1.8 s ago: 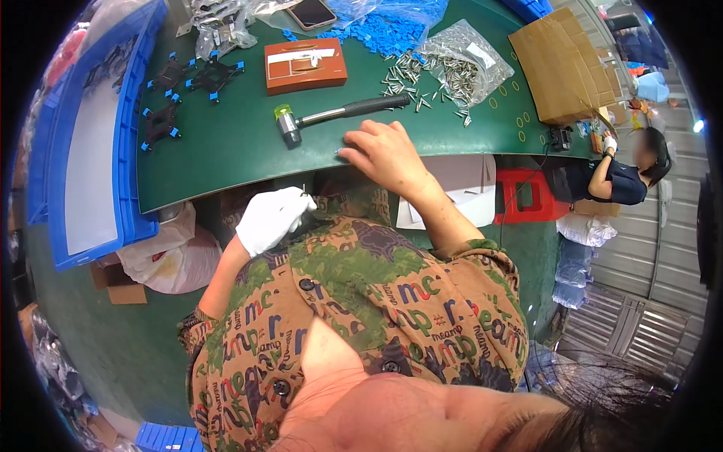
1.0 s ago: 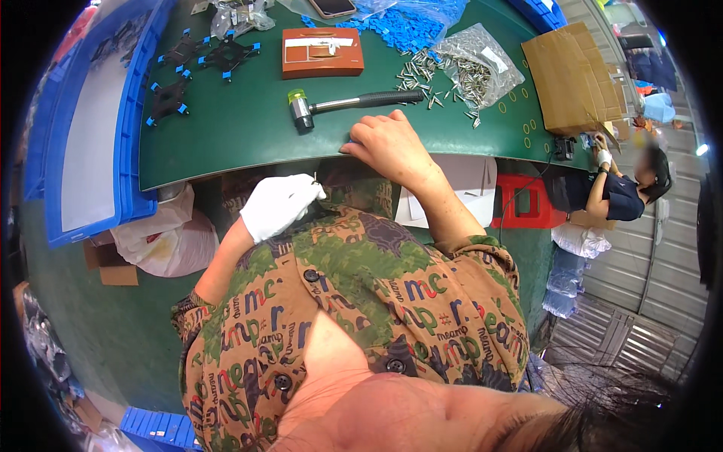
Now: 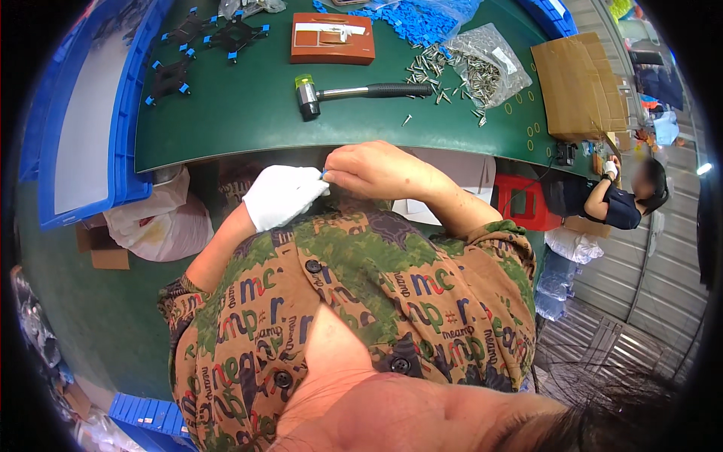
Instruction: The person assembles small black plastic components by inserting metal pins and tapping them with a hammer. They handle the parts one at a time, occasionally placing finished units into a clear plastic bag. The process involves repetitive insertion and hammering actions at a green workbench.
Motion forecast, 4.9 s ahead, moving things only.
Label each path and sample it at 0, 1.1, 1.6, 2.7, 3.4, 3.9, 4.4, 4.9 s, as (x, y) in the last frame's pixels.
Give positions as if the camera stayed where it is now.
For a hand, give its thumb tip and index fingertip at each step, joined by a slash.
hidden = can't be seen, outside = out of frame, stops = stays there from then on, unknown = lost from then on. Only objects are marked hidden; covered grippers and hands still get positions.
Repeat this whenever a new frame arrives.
black X-shaped plastic bracket: (317, 199) (307, 202) (311, 153) (311, 159) (315, 170) (312, 185) (310, 195) (311, 192)
small metal pin: (407, 119) (407, 119) (407, 119) (312, 143) (309, 144) (304, 160) (303, 169) (312, 164)
left hand: (324, 184)/(317, 193) (315, 184)/(313, 199) (294, 166)/(305, 139) (306, 152)/(312, 145) (312, 158)/(314, 159) (304, 173)/(311, 178) (296, 186)/(305, 184) (309, 174)/(309, 186)
right hand: (331, 180)/(336, 175) (315, 196)/(331, 202) (416, 122)/(409, 112) (321, 151)/(324, 142) (314, 147)/(317, 135) (312, 158)/(305, 152) (306, 168)/(303, 161) (416, 49)/(413, 47)

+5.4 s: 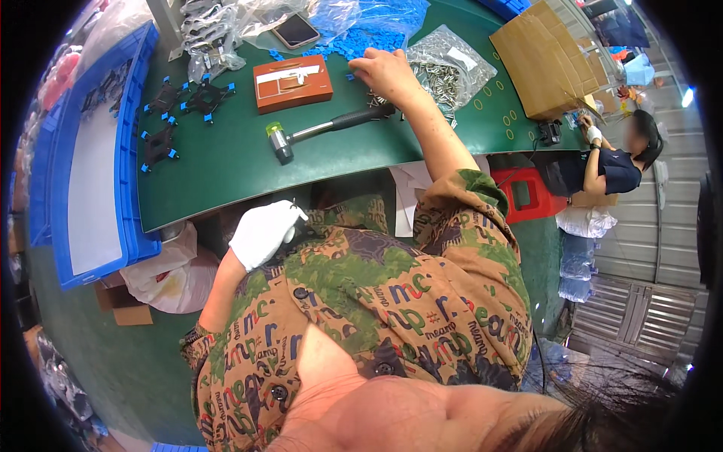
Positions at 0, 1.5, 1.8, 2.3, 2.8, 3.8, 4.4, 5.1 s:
black X-shaped plastic bracket: (299, 228) (306, 233) (307, 232) (310, 235) (309, 236) (300, 212) (306, 200) (310, 210)
small metal pin: hidden hidden hidden hidden hidden (372, 123) (366, 156) (305, 191)
small blue plastic cap: (351, 76) (305, 200) (304, 208) (308, 210) (305, 215) (311, 238) (316, 226) (307, 232)
left hand: (294, 213)/(299, 222) (303, 218)/(296, 231) (305, 220)/(296, 230) (308, 223)/(299, 232) (309, 226)/(301, 239) (281, 194)/(295, 179) (287, 188)/(300, 175) (301, 199)/(303, 193)
right hand: (358, 75)/(352, 70) (311, 204)/(314, 202) (312, 211)/(319, 209) (314, 215)/(326, 211) (309, 217)/(324, 216) (379, 129)/(378, 124) (370, 172)/(371, 153) (308, 201)/(315, 191)

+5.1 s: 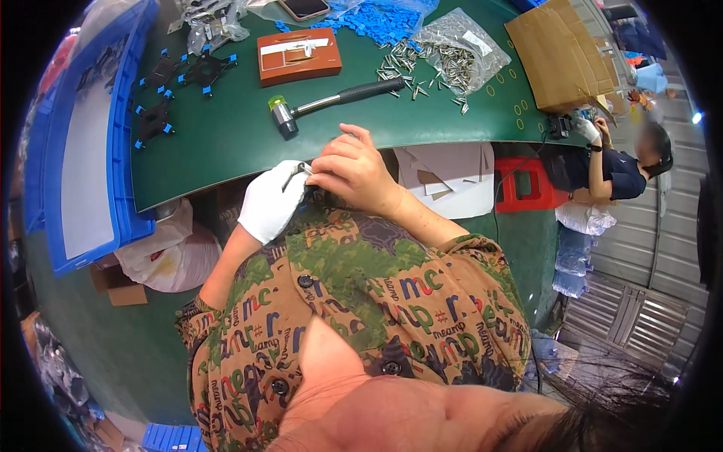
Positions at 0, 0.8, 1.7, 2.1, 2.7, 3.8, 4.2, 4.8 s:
black X-shaped plastic bracket: (311, 190) (310, 202) (301, 212) (301, 211) (302, 211) (307, 212) stops
small metal pin: (307, 171) (302, 178) (302, 180) (301, 180) (302, 179) (308, 181) (310, 187) hidden
small blue plastic cap: (307, 214) (296, 221) (293, 232) (293, 233) (293, 232) (295, 234) (293, 234) (303, 219)
small blue plastic cap: hidden hidden hidden hidden (350, 47) (320, 144) (309, 181) (308, 193)
left hand: (302, 178)/(304, 172) (301, 189)/(310, 195) (302, 193)/(306, 204) (300, 192)/(305, 203) (305, 193)/(308, 199) (311, 192)/(311, 201) (312, 193)/(310, 203) (313, 198)/(308, 213)
right hand: (310, 181)/(318, 170) (309, 173)/(299, 170) (370, 54)/(367, 50) (366, 43)/(361, 39) (360, 51)/(353, 48) (328, 142)/(328, 137) (318, 185)/(320, 180) (317, 197)/(321, 191)

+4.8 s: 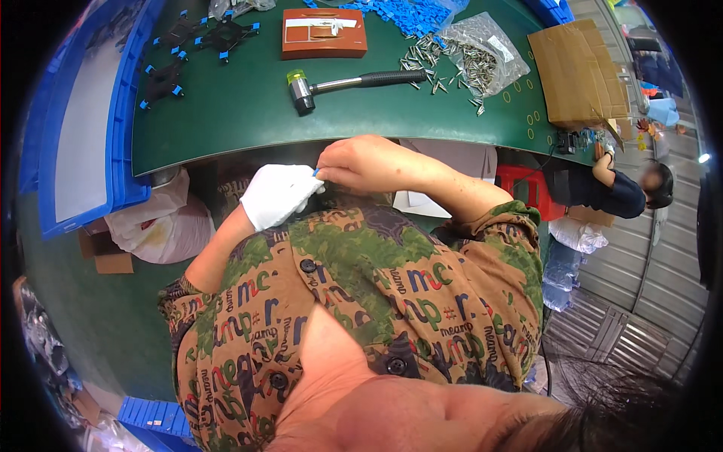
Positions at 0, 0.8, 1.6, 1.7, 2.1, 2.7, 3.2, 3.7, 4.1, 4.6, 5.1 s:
black X-shaped plastic bracket: (311, 198) (302, 169) (302, 144) (297, 148) (303, 156) (316, 159) (319, 167) (314, 167) (313, 186) stops
small metal pin: hidden (414, 85) (399, 96) (390, 102) (380, 134) (319, 142) (312, 138) (303, 131) (301, 161) (304, 166) (313, 158)
small blue plastic cap: (307, 199) (327, 176) (333, 164) (326, 169) (322, 186) hidden hidden hidden hidden hidden hidden
small blue plastic cap: (315, 173) (274, 169) (280, 176) (272, 177) (272, 179) hidden hidden hidden hidden hidden hidden
left hand: (319, 179)/(311, 194) (276, 159)/(300, 161) (285, 132)/(300, 114) (282, 132)/(296, 117) (289, 135)/(305, 126) (311, 150)/(318, 143) (312, 152)/(314, 150) (303, 155)/(313, 151) (301, 171)/(311, 174) (305, 173)/(315, 181) (313, 169)/(321, 178)
right hand: (324, 178)/(328, 172) (420, 94)/(420, 86) (394, 118)/(406, 99) (389, 126)/(400, 105) (387, 141)/(389, 130) (330, 150)/(335, 140) (315, 147)/(321, 136) (314, 141)/(308, 128) (311, 156)/(301, 151) (312, 162)/(303, 154) (428, 35)/(428, 32)

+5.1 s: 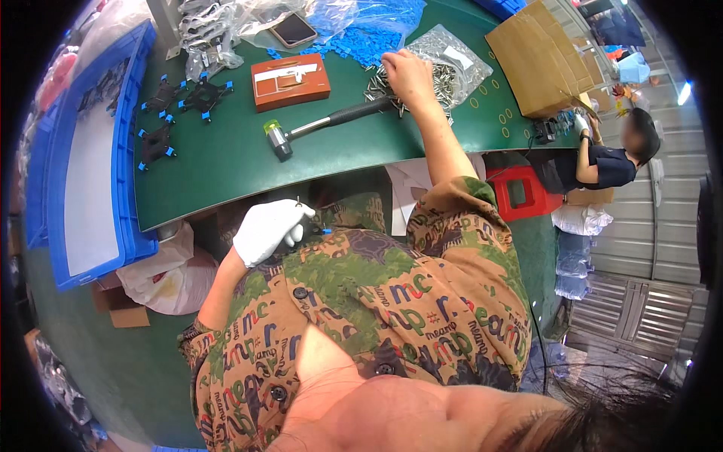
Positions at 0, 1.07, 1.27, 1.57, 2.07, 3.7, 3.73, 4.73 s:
black X-shaped plastic bracket: (307, 227) (310, 230) (310, 229) (311, 229) (313, 234) (315, 236) (315, 235) (242, 186)
small blue plastic cap: hidden hidden (301, 203) (305, 195) (306, 208) (308, 211) (309, 211) (212, 177)
left hand: (300, 210)/(309, 217) (300, 213)/(308, 220) (301, 213)/(307, 222) (303, 213)/(310, 223) (307, 218)/(310, 229) (312, 222)/(307, 234) (312, 222)/(307, 234) (230, 186)/(238, 166)
right hand: (384, 62)/(384, 59) (305, 205)/(303, 198) (306, 209)/(312, 203) (310, 200)/(314, 197) (312, 211)/(323, 210) (315, 216)/(327, 212) (315, 216)/(327, 212) (310, 142)/(308, 125)

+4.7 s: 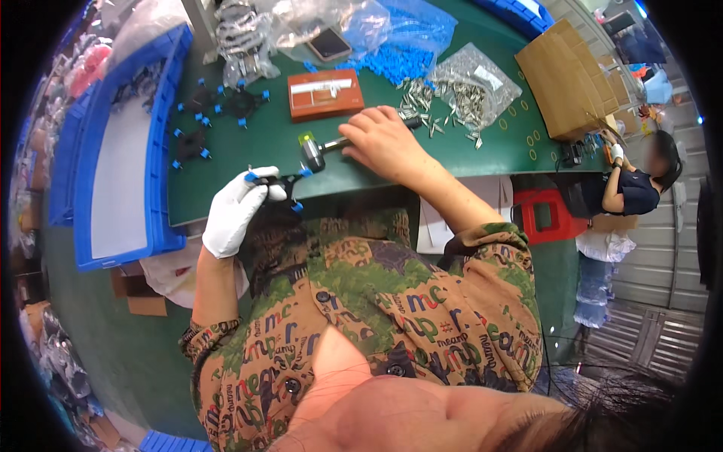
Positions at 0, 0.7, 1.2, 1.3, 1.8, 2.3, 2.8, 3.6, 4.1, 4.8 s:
mallet with yellow-green tip and black handle: (352, 139) (420, 120) (390, 51) (356, 67) (380, 90) (388, 104) (361, 68) (357, 61) (360, 65) (355, 154)
black X-shaped plastic bracket: (279, 189) (320, 74) (330, 79) (329, 80) (316, 79) (304, 74) (326, 76) (329, 77) (329, 78) (256, 130)
left hand: (267, 188)/(276, 170) (312, 77)/(316, 77) (319, 80)/(320, 79) (323, 80)/(323, 80) (309, 82)/(312, 67) (308, 69)/(299, 57) (318, 77)/(320, 73) (321, 78)/(320, 76) (320, 80)/(320, 80) (257, 118)/(249, 106)
right hand: (347, 154)/(346, 138) (403, 112)/(402, 105) (370, 62)/(368, 40) (359, 76)/(357, 57) (378, 98)/(379, 79) (384, 110)/(384, 91) (365, 80)/(364, 61) (360, 72)/(358, 56) (368, 69)/(369, 51) (358, 152)/(357, 147)

